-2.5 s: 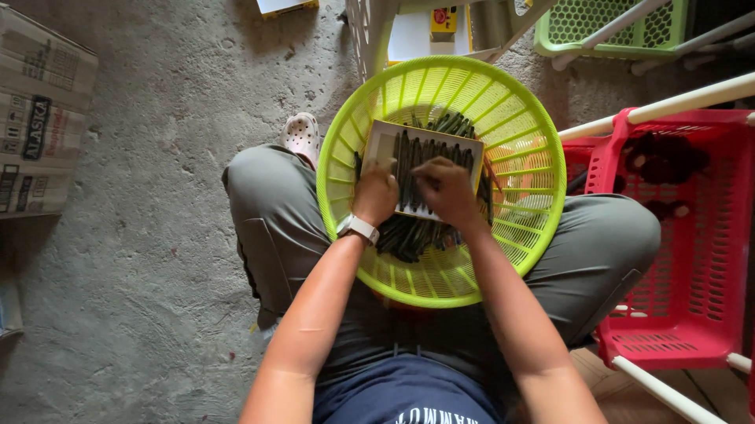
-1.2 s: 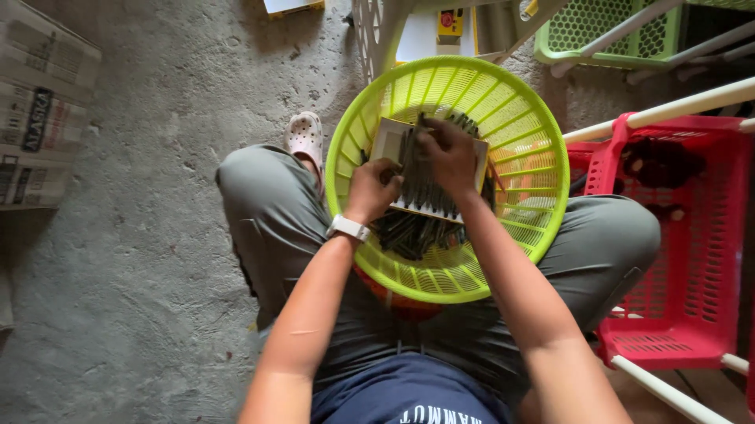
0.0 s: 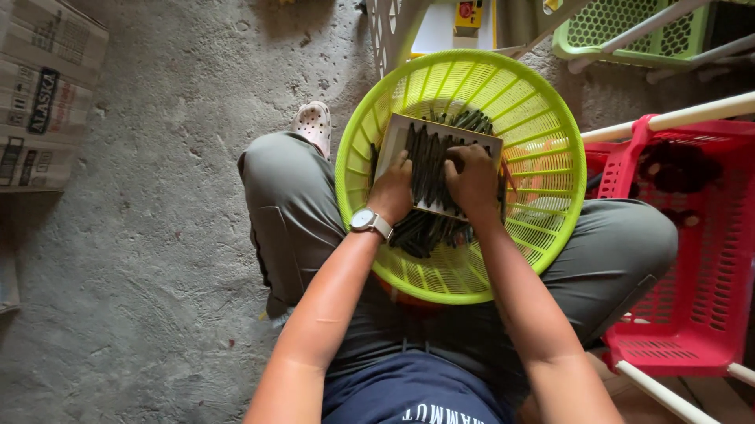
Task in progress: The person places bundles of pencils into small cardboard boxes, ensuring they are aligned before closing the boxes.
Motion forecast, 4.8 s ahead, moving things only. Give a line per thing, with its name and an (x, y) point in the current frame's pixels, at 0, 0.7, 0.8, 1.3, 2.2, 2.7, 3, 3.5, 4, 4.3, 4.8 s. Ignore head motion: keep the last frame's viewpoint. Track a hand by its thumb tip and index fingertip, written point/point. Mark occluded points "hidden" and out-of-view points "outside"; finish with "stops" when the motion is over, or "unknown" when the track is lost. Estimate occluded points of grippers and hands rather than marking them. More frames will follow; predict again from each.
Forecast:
small open cardboard box of dark pencils: (439, 168) (436, 170) (438, 168) (439, 166) (444, 167) (445, 165) (445, 167) (454, 168) (458, 173) stops
dark pencil: hidden hidden hidden (426, 174) (389, 156) (402, 159) (406, 159) (422, 159) (422, 159) (422, 159) hidden
dark pencil: hidden hidden hidden hidden hidden hidden hidden hidden hidden (402, 241) (444, 141)
left hand: (405, 187)/(409, 163) (409, 178)/(422, 159) (412, 180)/(425, 161) (411, 160)/(416, 158) (381, 164)/(386, 137) (397, 162)/(388, 143) (398, 162)/(389, 146) (404, 160)/(398, 144) (414, 163)/(407, 146) (411, 159)/(407, 145) (424, 156)/(424, 154)
right hand: (446, 161)/(449, 150) (415, 236)/(411, 229) (402, 245)/(398, 235) (434, 177)/(437, 162) (399, 175)/(388, 166) (403, 183)/(402, 179) (409, 188)/(405, 182) (412, 217)/(409, 208) (409, 238)/(405, 230) (404, 247)/(394, 232) (456, 141)/(456, 126)

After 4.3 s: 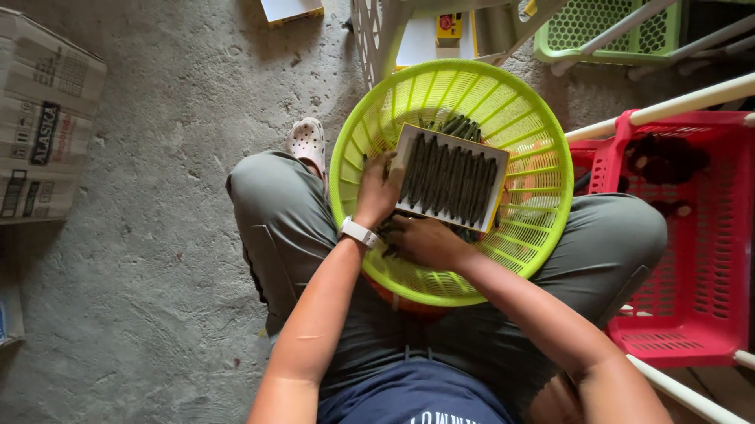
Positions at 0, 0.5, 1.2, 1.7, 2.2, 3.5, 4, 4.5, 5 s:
dark pencil: (393, 247) (428, 147) (408, 159) (410, 160) (412, 164) (404, 164) hidden hidden hidden
dark pencil: hidden hidden hidden hidden hidden hidden (415, 173) (431, 155) (426, 145)
left hand: (399, 167)/(395, 153) (410, 162)/(411, 160) (393, 184)/(391, 178) (394, 182)/(393, 174) (394, 186)/(393, 180) (384, 171)/(393, 150) (400, 159)/(400, 159) (404, 162)/(401, 160) (421, 174)/(419, 165)
right hand: (397, 253)/(386, 239) (440, 146)/(439, 132) (409, 142)/(415, 124) (410, 141)/(415, 136) (417, 145)/(422, 141) (393, 252)/(389, 243) (423, 189)/(423, 171) (448, 157)/(451, 141) (430, 157)/(434, 143)

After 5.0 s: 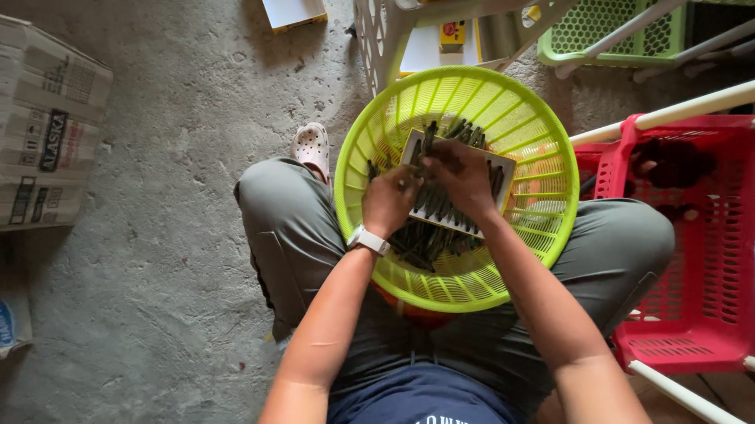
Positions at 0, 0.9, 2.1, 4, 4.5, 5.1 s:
small open cardboard box of dark pencils: (453, 184) (446, 184) (445, 188) (438, 177) (426, 172) (437, 164)
dark pencil: (423, 151) (401, 172) (404, 170) hidden hidden hidden
left hand: (419, 180)/(417, 171) (386, 185)/(390, 170) (386, 188)/(392, 170) unknown
right hand: (428, 163)/(431, 149) (410, 184)/(401, 179) (417, 191)/(396, 177) (441, 222)/(439, 217) (436, 220)/(434, 210) (393, 238)/(391, 234)

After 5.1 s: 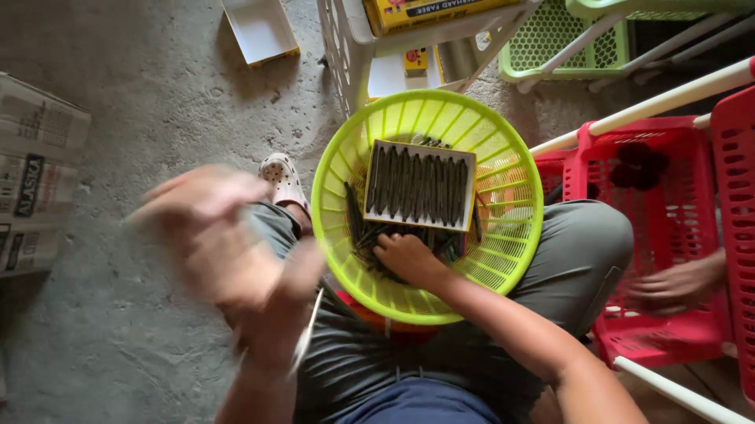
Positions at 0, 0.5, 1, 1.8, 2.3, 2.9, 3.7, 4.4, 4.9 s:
dark pencil: hidden (436, 184) (462, 197) (454, 195) (455, 196) (458, 197) hidden hidden hidden
left hand: (255, 223)/(234, 206) (421, 181)/(424, 175) (434, 241)/(446, 216) (429, 237)/(447, 216) (441, 215)/(440, 191) (428, 217)/(436, 192) (422, 213)/(433, 188) (409, 198)/(417, 203) (407, 180)/(407, 180)
right hand: (387, 257)/(385, 253) (438, 197)/(440, 171) (456, 197)/(460, 166) (460, 197)/(455, 193) (455, 196)/(452, 193) (453, 193)/(460, 184) (434, 234)/(428, 228) (425, 214)/(424, 203) (447, 192)/(451, 185)

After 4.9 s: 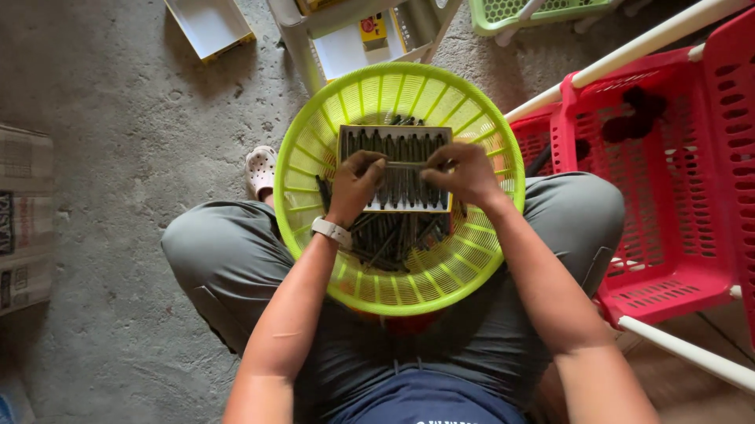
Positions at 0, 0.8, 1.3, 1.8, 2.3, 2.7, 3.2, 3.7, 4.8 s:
dark pencil: (405, 165) (434, 173) (437, 173) (438, 173) (441, 172) (442, 172) (442, 172) hidden hidden
left hand: (382, 163)/(384, 161) (416, 207)/(421, 183) (420, 219)/(428, 193) (422, 216)/(419, 189) (418, 202)/(421, 183) (426, 215)/(434, 192) (427, 212)/(430, 191) (387, 205)/(391, 203) (406, 191)/(405, 182)
right hand: (425, 170)/(429, 161) (425, 175)/(439, 148) (428, 175)/(435, 167) (431, 171)/(437, 158) (438, 175)/(434, 181) (447, 159)/(436, 161) (447, 165)/(442, 161) (418, 231)/(414, 232) (439, 150)/(445, 139)

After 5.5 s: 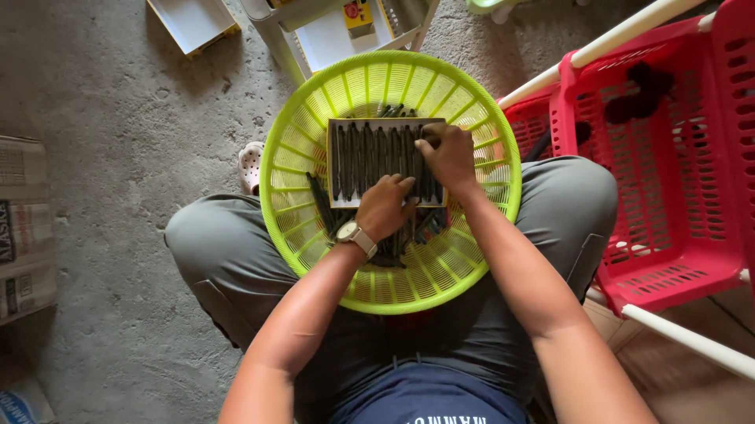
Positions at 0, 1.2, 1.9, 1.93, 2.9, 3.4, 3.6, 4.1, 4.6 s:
dark pencil: hidden hidden (389, 156) (390, 155) (394, 135) (404, 136) (415, 151) stops
left hand: (415, 201)/(412, 181) (356, 190)/(351, 188) (376, 166)/(381, 172) (380, 166)/(384, 171) (381, 137)/(376, 119) (399, 152)/(403, 130) (406, 167)/(410, 144) (407, 176)/(413, 145) (408, 176)/(412, 147)
right hand: (417, 143)/(425, 129) (379, 242)/(375, 240) (392, 154)/(385, 140) (394, 151)/(387, 137) (413, 155)/(415, 147) (407, 152)/(413, 135) (413, 156)/(419, 146) (415, 151)/(419, 149) (419, 145)/(418, 135)

